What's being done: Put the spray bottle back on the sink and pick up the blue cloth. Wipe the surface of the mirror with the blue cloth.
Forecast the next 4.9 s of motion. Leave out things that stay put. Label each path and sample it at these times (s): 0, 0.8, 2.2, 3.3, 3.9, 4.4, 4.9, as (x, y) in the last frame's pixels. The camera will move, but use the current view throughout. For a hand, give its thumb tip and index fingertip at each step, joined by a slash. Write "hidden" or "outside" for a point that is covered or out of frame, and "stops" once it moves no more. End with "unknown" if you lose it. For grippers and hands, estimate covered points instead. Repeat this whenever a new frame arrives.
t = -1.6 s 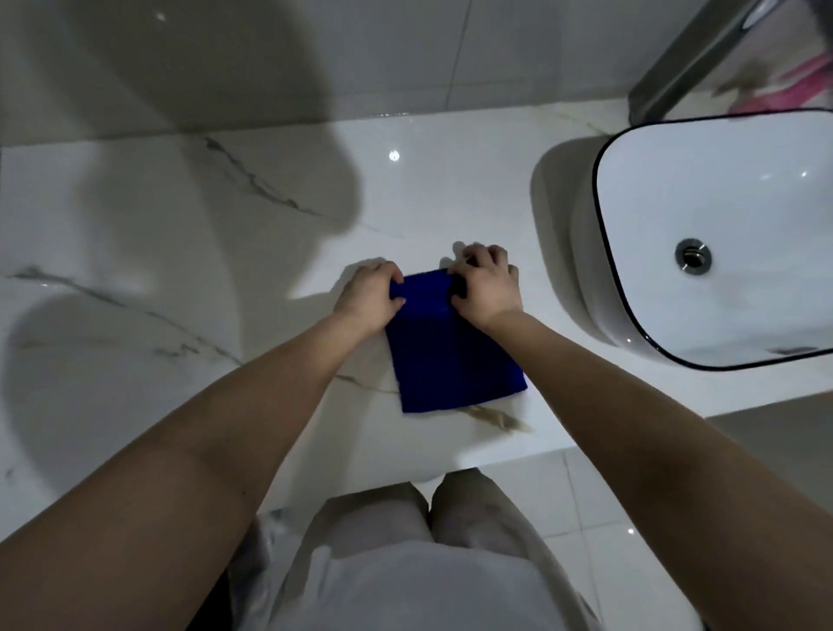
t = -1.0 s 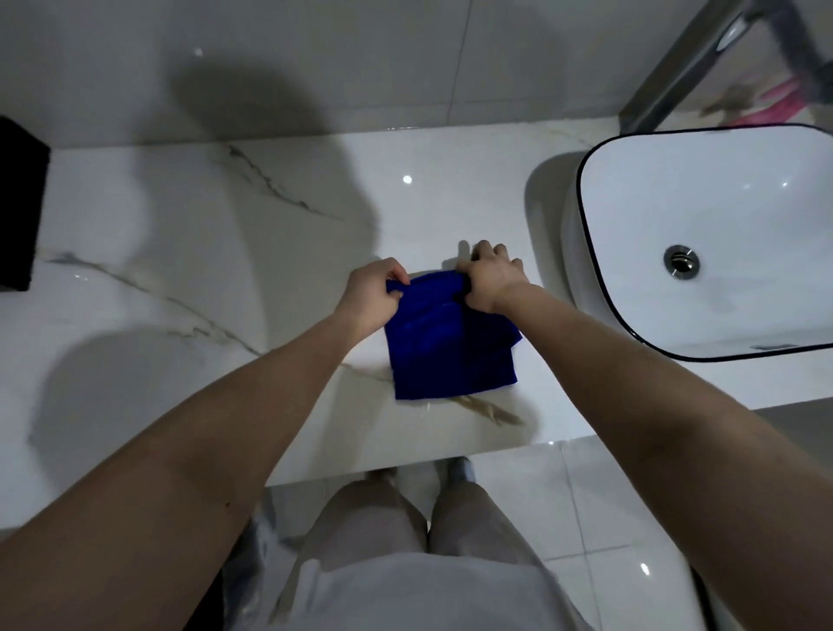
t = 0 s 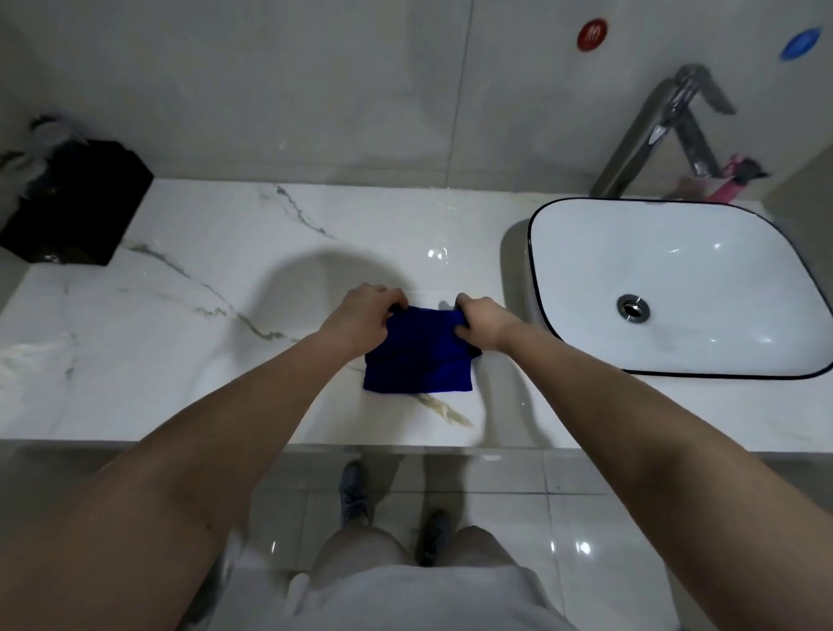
blue cloth: (419, 351) (444, 180) hidden hidden outside outside outside
left hand: (378, 309)/(404, 302) (364, 102)/(394, 98) unknown
right hand: (459, 324)/(463, 316) (487, 129)/(487, 123) unknown

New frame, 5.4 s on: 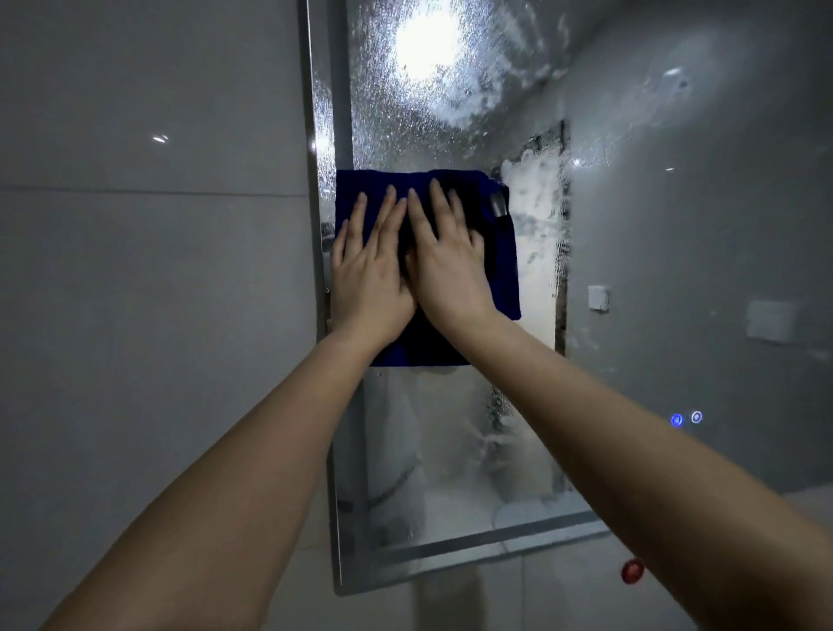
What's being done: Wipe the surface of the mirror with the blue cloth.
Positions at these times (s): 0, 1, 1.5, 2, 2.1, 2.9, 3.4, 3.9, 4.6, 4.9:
blue cloth: (426, 267) (424, 282) (414, 407) (418, 499) (419, 505) (451, 495) (493, 486) (564, 476) (600, 576) outside
left hand: (403, 263)/(400, 193) (338, 403)/(320, 337) (328, 469)/(313, 406) (335, 558)/(315, 493) (334, 575)/(314, 510) (363, 539)/(340, 482) (435, 526)/(408, 464) (529, 511)/(503, 447) (597, 566)/(531, 510) outside
right hand: (415, 241)/(417, 184) (362, 288)/(381, 228) (355, 421)/(369, 363) (361, 519)/(374, 459) (363, 532)/(374, 471) (419, 514)/(405, 468) (479, 493)/(470, 445) (566, 476)/(554, 430) (592, 532)/(550, 486) (618, 604)/(572, 541)

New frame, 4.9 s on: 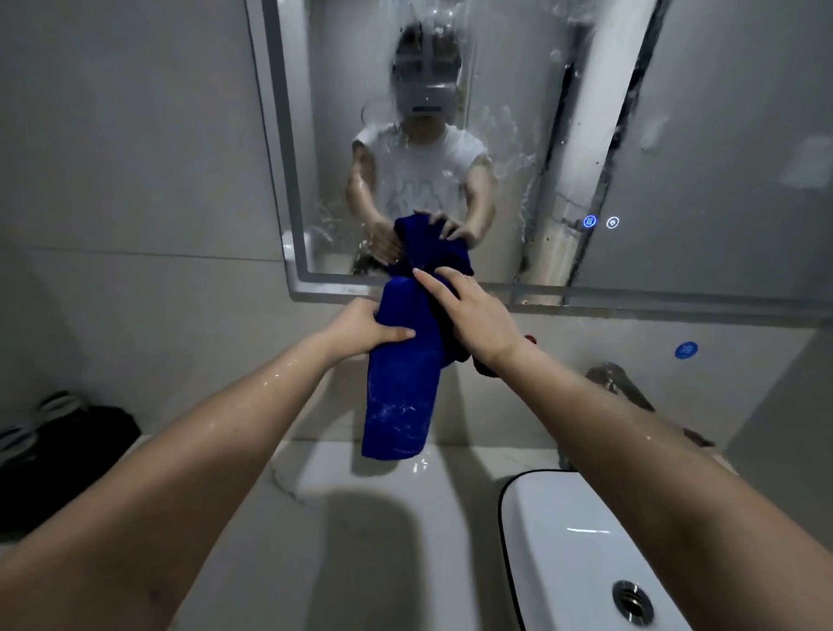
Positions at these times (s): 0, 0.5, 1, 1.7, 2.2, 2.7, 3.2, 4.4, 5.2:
blue cloth: (411, 358) (384, 440) (392, 461) (392, 457) (358, 453) (357, 428) (384, 443) (380, 234) (360, 144)
left hand: (416, 332)/(411, 321) (396, 357)/(394, 381) (373, 388)/(382, 405) (349, 409)/(346, 423) (293, 383)/(290, 395) (332, 384)/(318, 376) (348, 366)/(319, 373) (344, 158)/(345, 140) (316, 75)/(298, 70)
right hand: (449, 312)/(423, 265) (428, 399)/(432, 375) (402, 510)/(406, 471) (416, 416)/(437, 412) (397, 458)/(388, 427) (389, 471)/(384, 459) (439, 383)/(429, 374) (452, 172)/(439, 163) (359, 134)/(356, 87)

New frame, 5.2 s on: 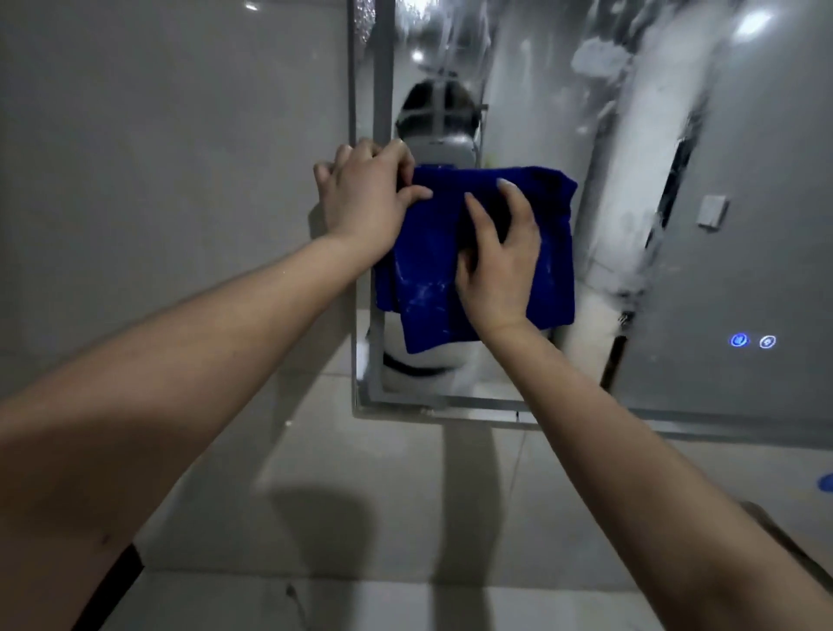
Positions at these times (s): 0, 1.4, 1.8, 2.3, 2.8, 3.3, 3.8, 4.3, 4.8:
blue cloth: (472, 255) (443, 398) (490, 375) (601, 274) (564, 357) (600, 385) (685, 268) (652, 357) (657, 408)
left hand: (428, 178)/(405, 172) (366, 403)/(360, 355) (411, 363)/(403, 307) (502, 296)/(502, 235) (480, 366)/(463, 310) (511, 407)/(514, 342) (597, 305)/(588, 231) (574, 394)/(560, 335) (577, 451)/(565, 394)
right hand: (470, 243)/(474, 191) (390, 418)/(395, 370) (436, 387)/(428, 338) (554, 276)/(568, 217) (523, 370)/(524, 320) (557, 399)/(531, 361) (633, 278)/(623, 225) (612, 368)/(604, 320) (620, 417)/(605, 377)

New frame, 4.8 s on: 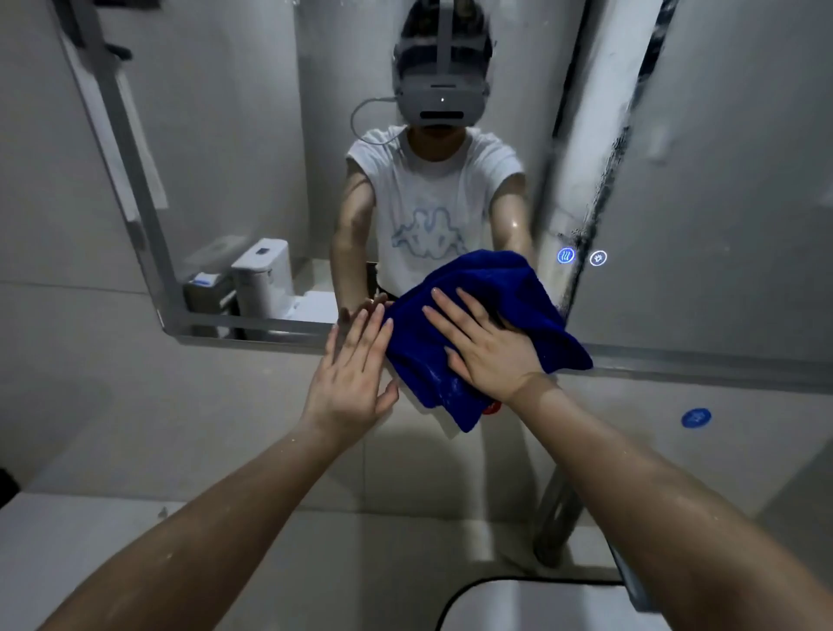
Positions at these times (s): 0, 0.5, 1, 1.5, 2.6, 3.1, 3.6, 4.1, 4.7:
blue cloth: (483, 333) (615, 140) (593, 212) (581, 364) (713, 231) (667, 355) (782, 240) outside (759, 370)
left hand: (397, 377)/(386, 317) (448, 226)/(438, 141) (456, 285)/(441, 218) (464, 380)/(470, 318) (600, 278)/(602, 215) (555, 407)/(555, 364) (635, 305)/(658, 243) (691, 239)/(707, 172) (657, 387)/(672, 331)
right hand: (446, 343)/(430, 299) (567, 140)/(555, 71) (558, 219)/(555, 155) (547, 382)/(524, 346) (673, 244)/(680, 180) (636, 374)/(624, 327) (756, 249)/(744, 188) (829, 167)/outside (735, 380)/(726, 340)

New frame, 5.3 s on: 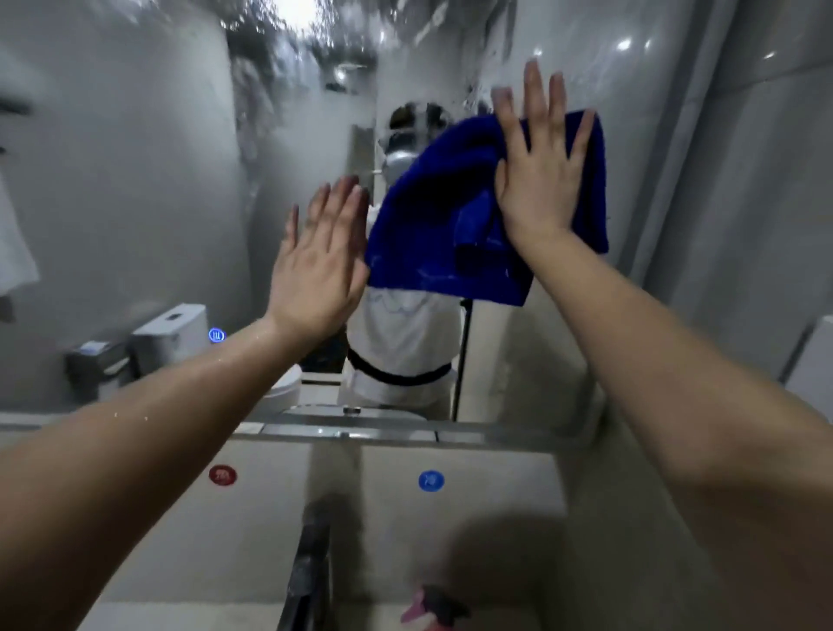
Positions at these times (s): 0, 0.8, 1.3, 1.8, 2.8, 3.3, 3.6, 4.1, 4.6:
blue cloth: (488, 212) (465, 416) (503, 379) (569, 225) (540, 458) (567, 233) (601, 71) outside outside
left hand: (358, 253)/(353, 184) (375, 448)/(379, 388) (370, 421)/(376, 356) (455, 265)/(452, 194) (404, 478)/(423, 411) (455, 241)/(462, 163) (480, 50)/outside outside outside
right hand: (511, 155)/(503, 83) (468, 399)/(467, 357) (515, 351)/(504, 307) (591, 195)/(588, 125) (536, 443)/(545, 397) (581, 186)/(639, 110) outside outside outside

